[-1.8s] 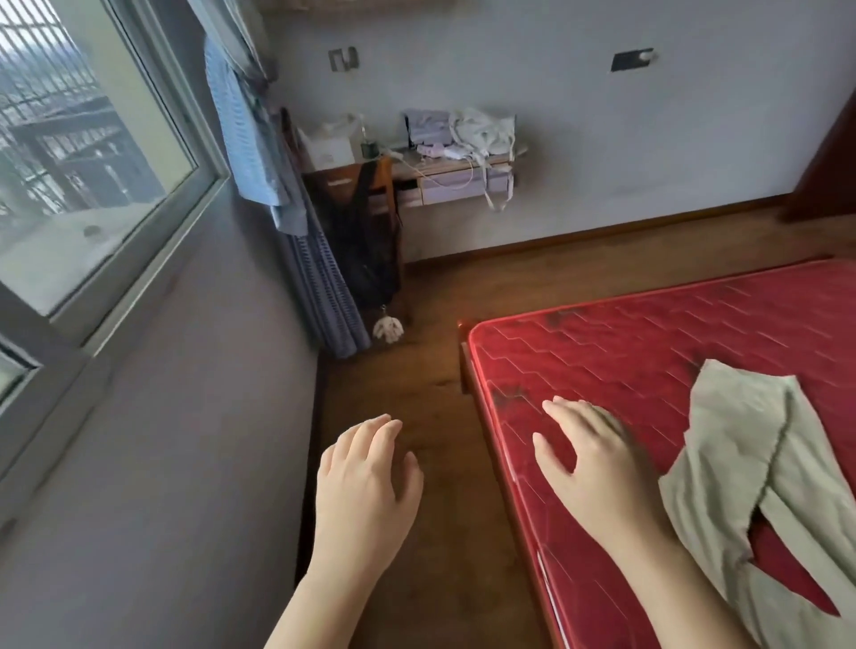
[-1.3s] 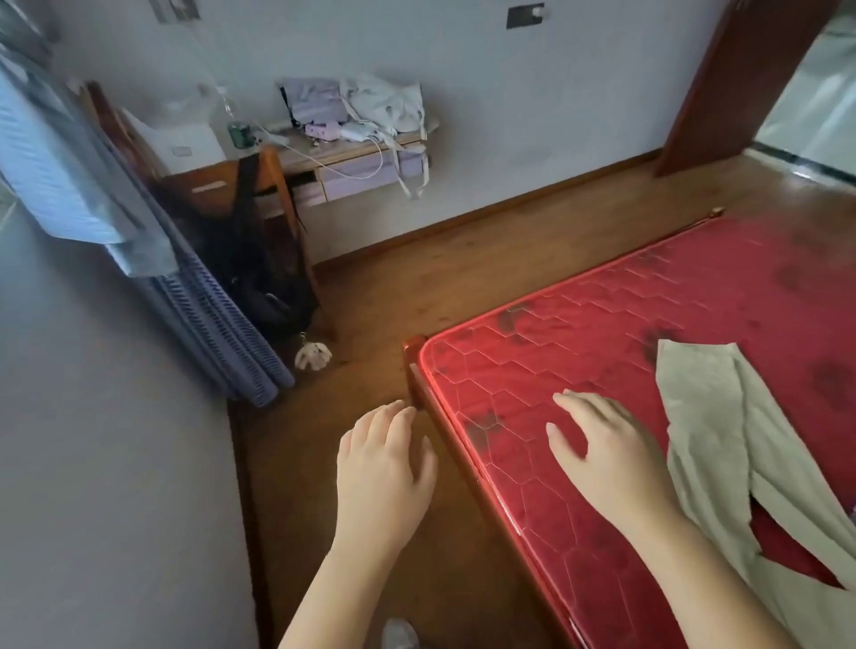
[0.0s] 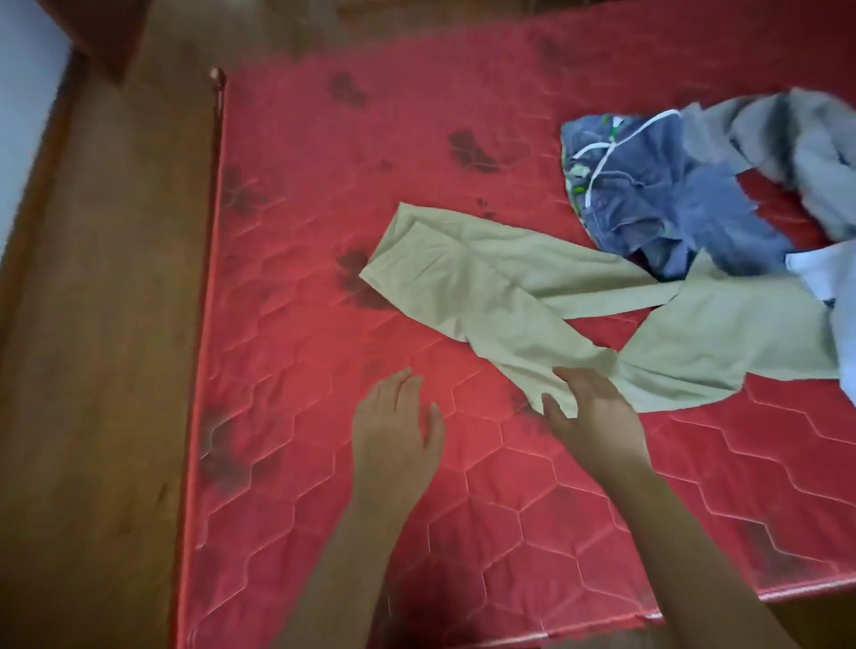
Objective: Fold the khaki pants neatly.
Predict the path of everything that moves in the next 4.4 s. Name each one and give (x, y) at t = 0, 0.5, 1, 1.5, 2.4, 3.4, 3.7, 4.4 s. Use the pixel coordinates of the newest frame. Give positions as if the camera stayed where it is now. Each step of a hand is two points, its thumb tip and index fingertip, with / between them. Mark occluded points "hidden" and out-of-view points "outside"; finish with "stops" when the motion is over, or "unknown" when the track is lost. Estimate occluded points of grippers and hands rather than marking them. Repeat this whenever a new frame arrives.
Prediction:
khaki pants: (568, 288) (568, 288) (515, 288) (470, 324) (424, 404) (368, 405) (366, 410) (367, 354)
left hand: (428, 403)/(420, 384) (449, 350)/(441, 340) (432, 343)/(426, 335) (371, 386)/(364, 366) (332, 410)/(330, 395) (250, 390)/(245, 381) (252, 389)/(254, 389) (197, 298)/(200, 308)
right hand: (547, 397)/(556, 373) (516, 316)/(529, 297) (498, 311)/(499, 293) (394, 405)/(389, 378) (373, 392)/(390, 377) (357, 307)/(357, 288) (359, 300)/(363, 285) (387, 204)/(417, 212)

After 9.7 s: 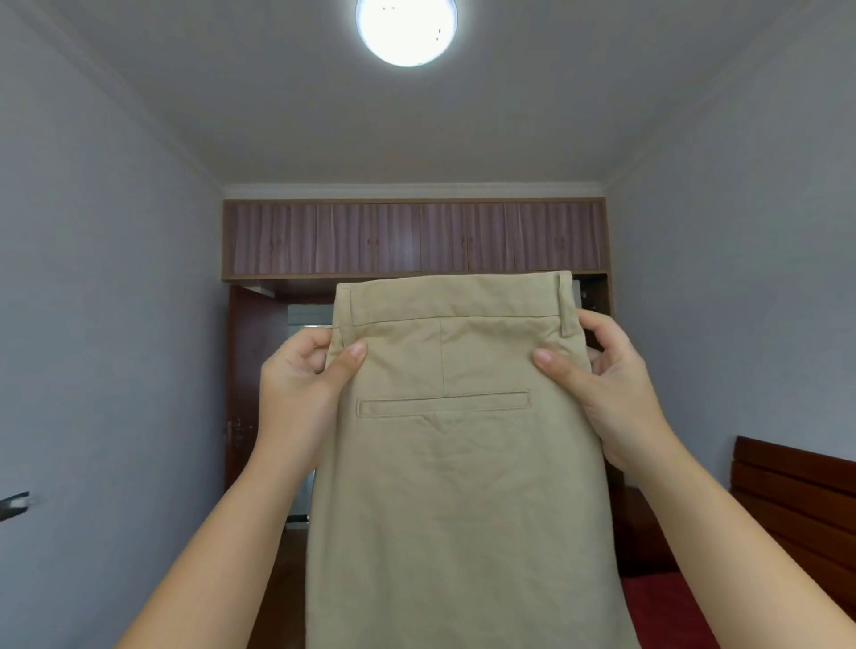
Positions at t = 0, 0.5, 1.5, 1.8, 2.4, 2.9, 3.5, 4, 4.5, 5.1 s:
khaki pants: (461, 488) outside outside outside outside outside outside outside outside outside
left hand: (361, 342)/(359, 339) (378, 454)/(376, 456) outside outside outside outside outside outside outside outside
right hand: (535, 357)/(546, 314) (595, 471)/(601, 415) outside outside outside outside outside outside outside outside

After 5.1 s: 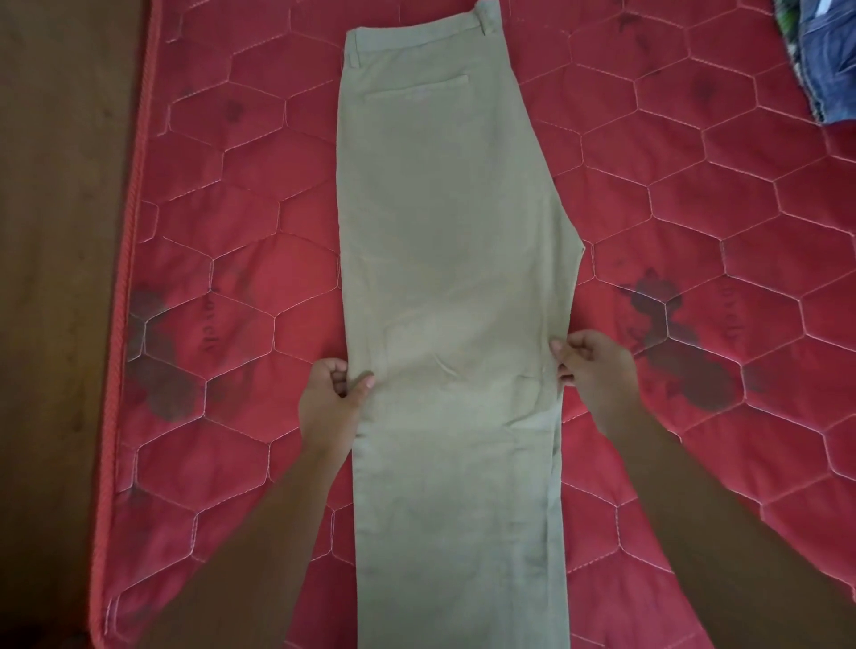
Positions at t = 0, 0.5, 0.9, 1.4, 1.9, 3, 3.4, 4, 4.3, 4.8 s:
khaki pants: (457, 361) (457, 370) (457, 377) (460, 427) (473, 436) (470, 466) (473, 495) (478, 604) outside outside
left hand: (369, 371)/(351, 365) (375, 462)/(364, 466) (375, 548)/(372, 548) (375, 638)/(379, 634) outside/(389, 642) outside outside outside outside outside
right hand: (553, 345)/(554, 351) (537, 445)/(543, 446) (538, 532)/(542, 541) (550, 608)/(551, 625) (572, 637)/(569, 628) outside outside outside outside outside

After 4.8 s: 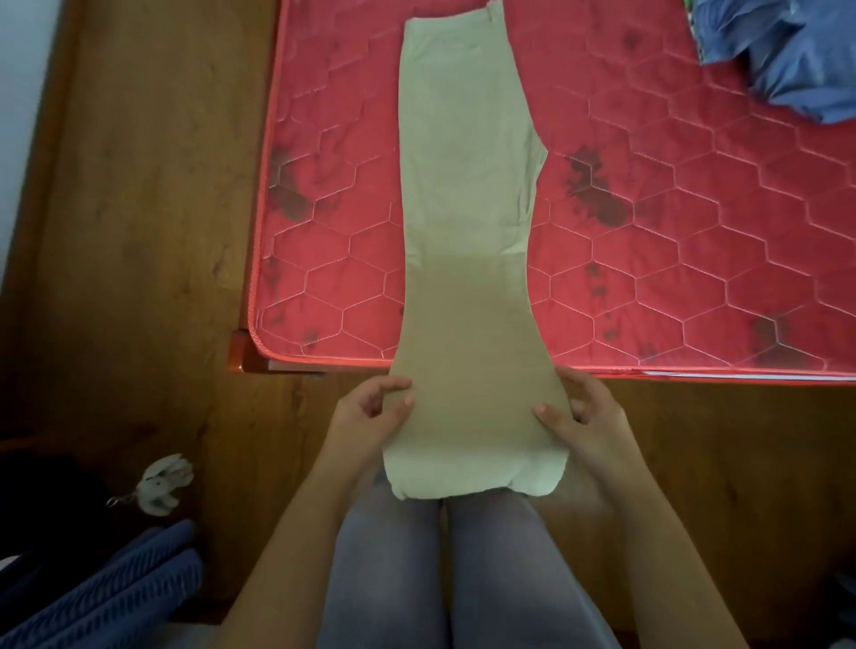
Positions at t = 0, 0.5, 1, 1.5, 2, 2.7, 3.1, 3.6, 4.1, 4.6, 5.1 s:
khaki pants: (468, 261) (481, 234) (471, 157) (462, 167) (466, 190) (467, 194) stops
left hand: (407, 400)/(410, 385) (421, 362)/(425, 349) (392, 262)/(410, 242) (404, 175)/(410, 182) (412, 170)/(414, 176) (406, 166)/(408, 173) (440, 182)/(433, 159) (446, 264)/(441, 245) (446, 281)/(438, 269) (428, 320)/(424, 300) (420, 309)/(416, 294)
right hand: (535, 404)/(551, 366) (575, 353)/(583, 334) (554, 227)/(550, 218) (498, 191)/(507, 163) (497, 157)/(499, 166) (501, 158)/(503, 162) (459, 197)/(460, 175) (457, 261)/(461, 239) (505, 282)/(505, 269) (511, 314)/(515, 291) (513, 302)/(522, 287)

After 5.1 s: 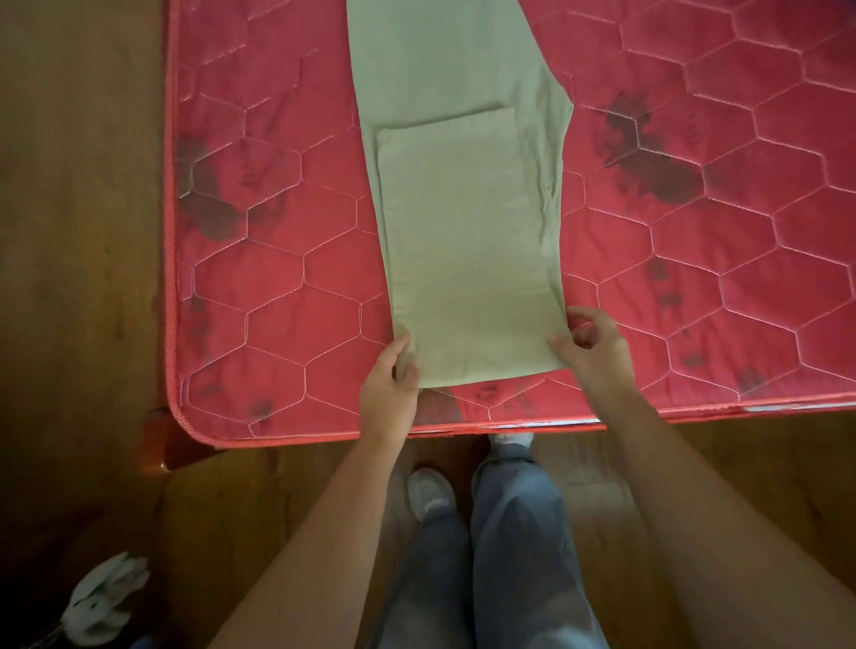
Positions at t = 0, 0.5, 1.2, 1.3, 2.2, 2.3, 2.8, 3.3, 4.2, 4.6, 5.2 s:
khaki pants: (465, 181) (472, 252) (468, 161) (465, 153) (456, 146) (454, 144) (450, 139) (450, 139) (450, 139) (449, 142) (311, 165)
left hand: (416, 357)/(407, 332) (384, 487)/(399, 484) (351, 224)/(338, 206) (353, 176)/(339, 167) (366, 44)/(363, 49) (368, 45)/(362, 53) (411, 73)/(409, 51) (385, 127)/(385, 116) (400, 224)/(384, 188) (389, 186)/(353, 135) (242, 218)/(215, 172)
right hand: (553, 332)/(561, 307) (613, 471)/(605, 457) (593, 200)/(591, 183) (575, 152)/(577, 132) (499, 29)/(498, 28) (499, 27)/(499, 26) (433, 83)/(428, 65) (505, 86)/(510, 57) (537, 203)/(541, 161) (528, 195)/(547, 142) (375, 195)/(377, 147)

